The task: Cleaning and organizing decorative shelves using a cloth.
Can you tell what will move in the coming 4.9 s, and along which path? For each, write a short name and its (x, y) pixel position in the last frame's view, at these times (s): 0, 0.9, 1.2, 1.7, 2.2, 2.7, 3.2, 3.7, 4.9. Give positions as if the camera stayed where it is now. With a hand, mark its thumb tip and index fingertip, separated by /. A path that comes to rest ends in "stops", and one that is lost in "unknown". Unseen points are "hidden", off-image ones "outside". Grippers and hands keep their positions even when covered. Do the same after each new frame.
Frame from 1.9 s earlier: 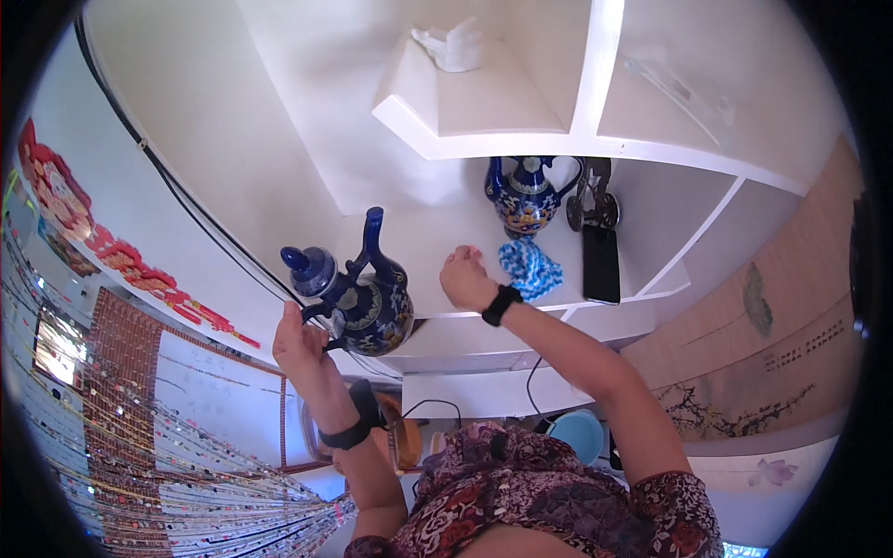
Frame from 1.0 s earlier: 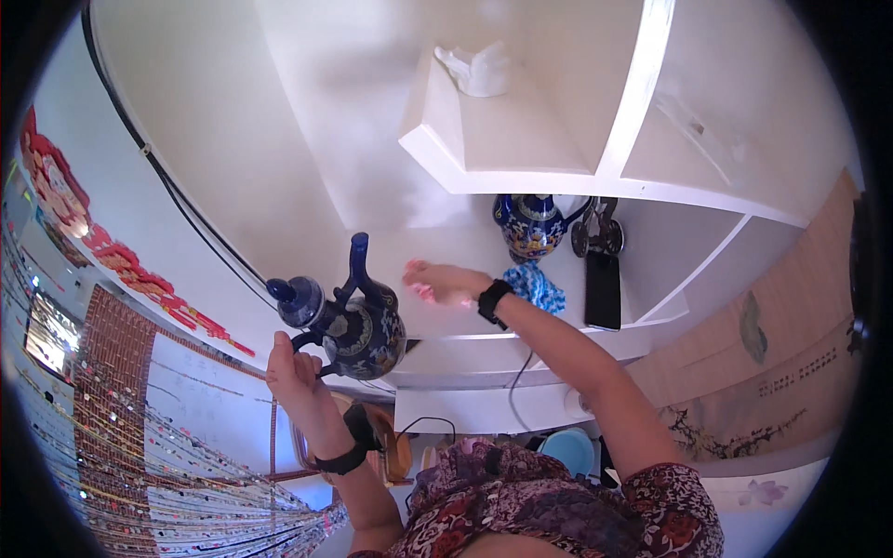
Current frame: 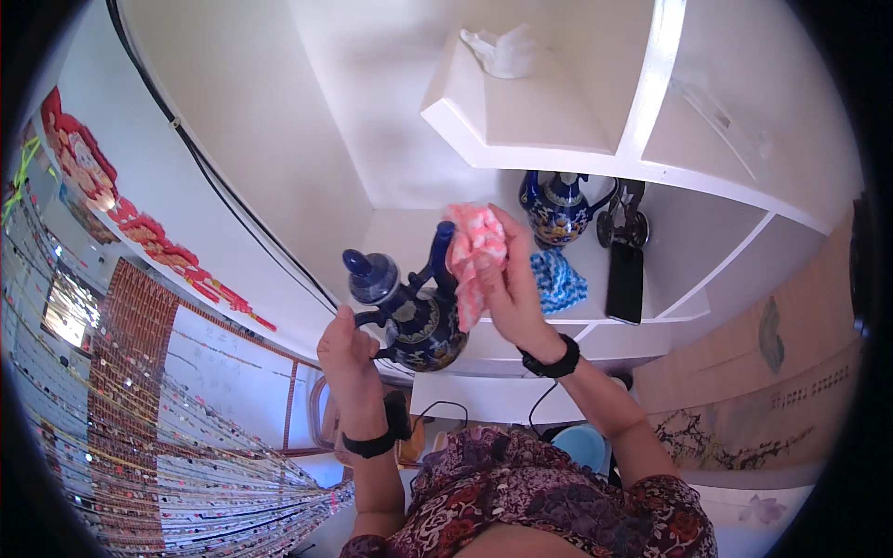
blue ornate ceramic teapot: (414, 324) (438, 341) (447, 335) (437, 333) (450, 336) (442, 331) (455, 329) (454, 336) (471, 343)
pink and white knitted cloth: (473, 254) (487, 269) (493, 277) (467, 295) (466, 284) (476, 308) (488, 294) (474, 310) (517, 277)
left hand: (339, 305)/(347, 344) (376, 318)/(376, 353) (381, 309)/(378, 346) (393, 310)/(397, 347) (407, 315)/(411, 351) (387, 306)/(386, 343) (414, 308)/(413, 346) (403, 312)/(400, 347) (406, 319)/(401, 355)
right hand: (477, 256)/(495, 211) (510, 234)/(487, 242) (496, 273)/(494, 246) (467, 325)/(461, 285) (469, 284)/(459, 261) (472, 326)/(471, 308) (487, 296)/(479, 251) (481, 324)/(480, 284) (504, 270)/(505, 249)

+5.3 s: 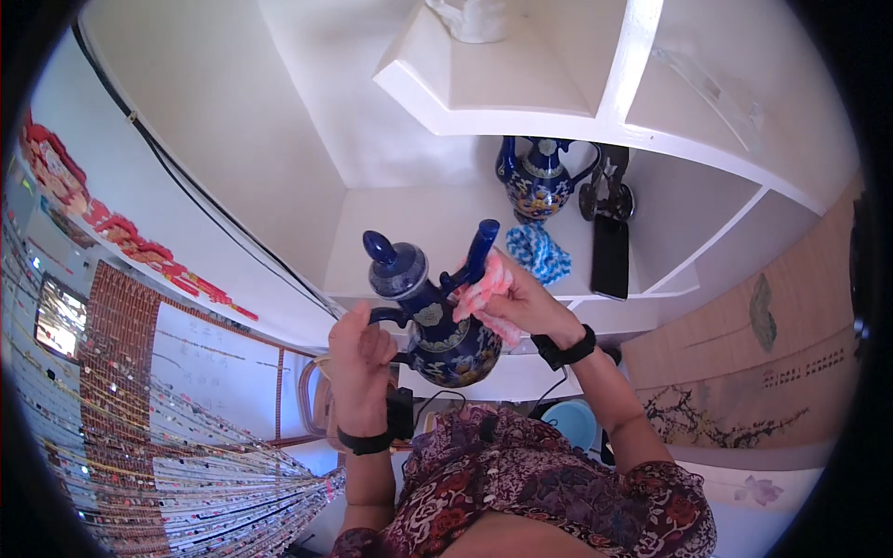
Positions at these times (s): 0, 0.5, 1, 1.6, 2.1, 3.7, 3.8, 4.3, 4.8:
blue ornate ceramic teapot: (441, 332) (446, 320) (435, 311) (432, 299) (439, 307) (430, 290) (430, 290) (459, 338) (469, 360)
pink and white knitted cloth: (486, 294) (502, 272) (502, 280) (477, 278) (479, 282) (473, 278) (480, 255) (471, 239) (473, 296)
left hand: (354, 299)/(355, 336) (355, 293)/(356, 335) (333, 285)/(341, 319) (379, 291)/(380, 339) (377, 296)/(380, 342) (386, 299)/(392, 343) (397, 300)/(402, 345) (428, 310)/(431, 350) (451, 329)/(453, 362)
right hand: (476, 300)/(464, 261) (488, 290)/(476, 255) (499, 286)/(478, 308) (454, 334)/(467, 272) (476, 315)/(471, 277) (444, 332)/(447, 280) (447, 321)/(458, 268) (457, 312)/(463, 269) (465, 295)/(474, 288)

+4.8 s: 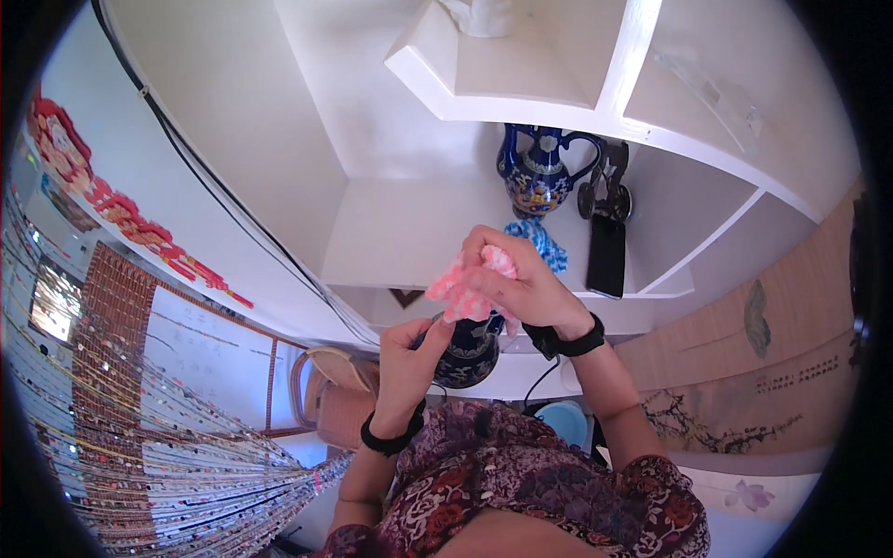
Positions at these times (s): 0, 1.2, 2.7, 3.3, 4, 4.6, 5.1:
blue ornate ceramic teapot: (463, 349) (439, 286) (436, 315) (431, 290) (454, 311) (421, 280) (418, 258)
pink and white knitted cloth: (470, 283) (466, 275) (495, 318) (495, 267) (511, 295) (504, 253) (491, 248)
left hand: (447, 317)/(448, 351) (401, 281)/(404, 326) (367, 283)/(361, 325) (359, 285)/(363, 332) (348, 285)/(356, 343) (330, 280)/(345, 325) (356, 239)/(361, 282)
right hand: (462, 282)/(471, 275) (458, 340)/(446, 297) (488, 310)/(477, 283) (475, 314)/(486, 264) (505, 283)/(472, 284) (490, 264)/(512, 227) (537, 210)/(561, 189)

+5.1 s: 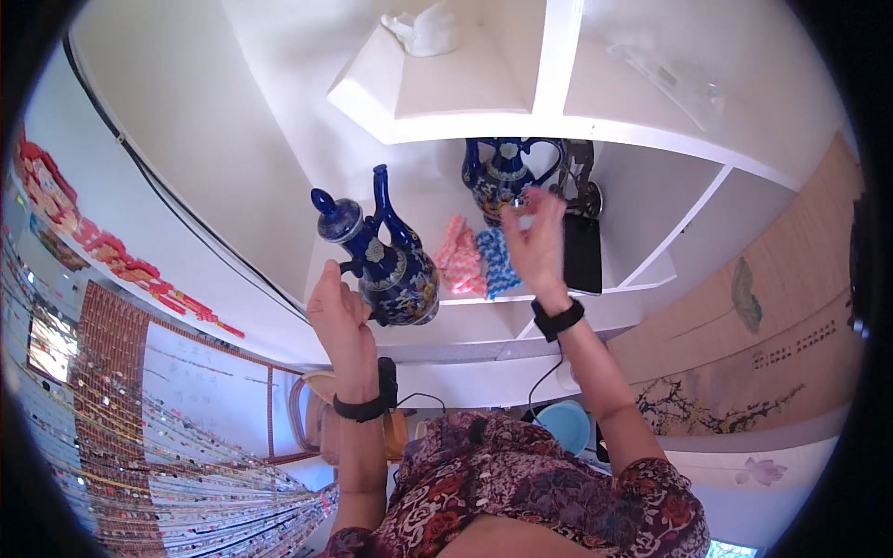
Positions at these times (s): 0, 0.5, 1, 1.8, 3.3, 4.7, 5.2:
pink and white knitted cloth: (459, 258) (459, 258) (459, 258) (459, 258) (430, 279) (459, 333) (472, 307)
left hand: (328, 261)/(337, 301) (329, 261)/(338, 301) (325, 262)/(335, 304) (320, 262)/(329, 302) (325, 280)/(338, 316) (305, 290)/(324, 338) (299, 294)/(329, 343)
right hand: (505, 215)/(528, 192) (548, 155)/(542, 158) (550, 151)/(542, 157) (545, 160)/(550, 159) (419, 325)/(420, 291) (466, 281)/(438, 313) (465, 309)/(461, 298)

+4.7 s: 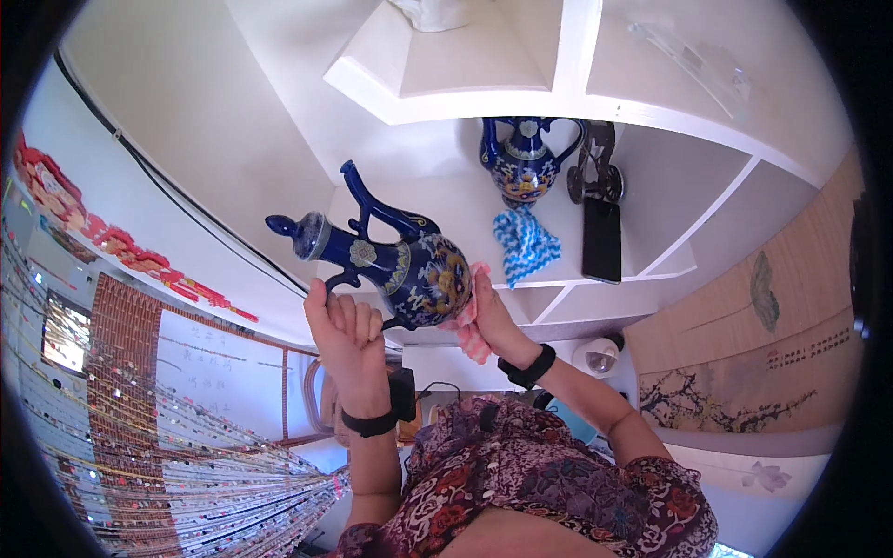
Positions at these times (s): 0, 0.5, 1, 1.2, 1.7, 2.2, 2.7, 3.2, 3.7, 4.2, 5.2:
blue ornate ceramic teapot: (407, 271) (409, 258) (407, 271) (418, 282) (441, 309) (443, 305) (433, 244) (415, 239) (415, 228) (403, 228) (415, 231)
pink and white knitted cloth: (473, 321) (487, 295) (482, 304) (481, 321) (474, 261) (488, 268) (473, 238) (438, 254) (439, 263) (424, 248) (470, 246)
left hand: (313, 279)/(332, 329) (306, 284)/(337, 334) (298, 290)/(324, 341) (304, 285)/(324, 340) (366, 285)/(361, 334) (359, 238)/(364, 274) (463, 303)/(390, 232) (456, 282)/(396, 222) (450, 271)/(396, 212) (448, 272)/(391, 213) (447, 286)/(393, 209)
right hand: (482, 267)/(452, 299) (480, 296)/(476, 284) (491, 252)/(460, 257) (471, 264)/(445, 277) (453, 272)/(441, 233) (464, 261)/(456, 237) (454, 230)/(462, 206) (425, 249)/(433, 223) (429, 269)/(443, 219) (413, 260)/(414, 216) (456, 242)/(462, 215)

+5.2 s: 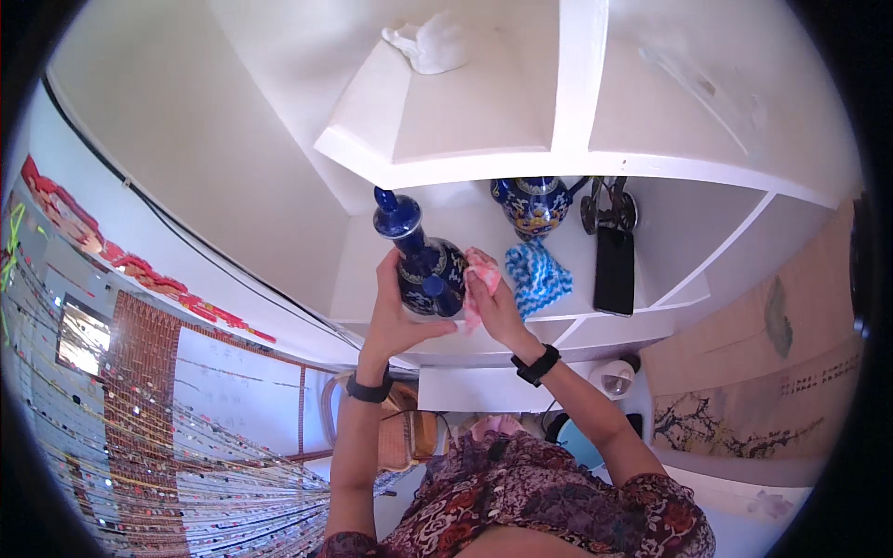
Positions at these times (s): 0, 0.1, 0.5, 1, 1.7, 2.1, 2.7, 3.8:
blue ornate ceramic teapot: (426, 269) (423, 267) (423, 261) (415, 268) (415, 263) (411, 258) (427, 279) (390, 279)
pink and white knitted cloth: (480, 283) (468, 265) (466, 248) (395, 229) (451, 260) (437, 251) (448, 258) (458, 312)
left hand: (456, 324)/(403, 248) (459, 311)/(406, 244) (466, 288)/(418, 246) (464, 300)/(437, 257) (461, 307)/(412, 238) (457, 299)/(414, 246) (457, 300)/(422, 254) (363, 293)/(359, 256)
right hand: (467, 279)/(474, 250) (457, 264)/(463, 238) (449, 241)/(440, 236) (390, 210)/(386, 185) (445, 272)/(435, 238) (425, 273)/(418, 230) (431, 256)/(420, 256) (445, 312)/(460, 275)

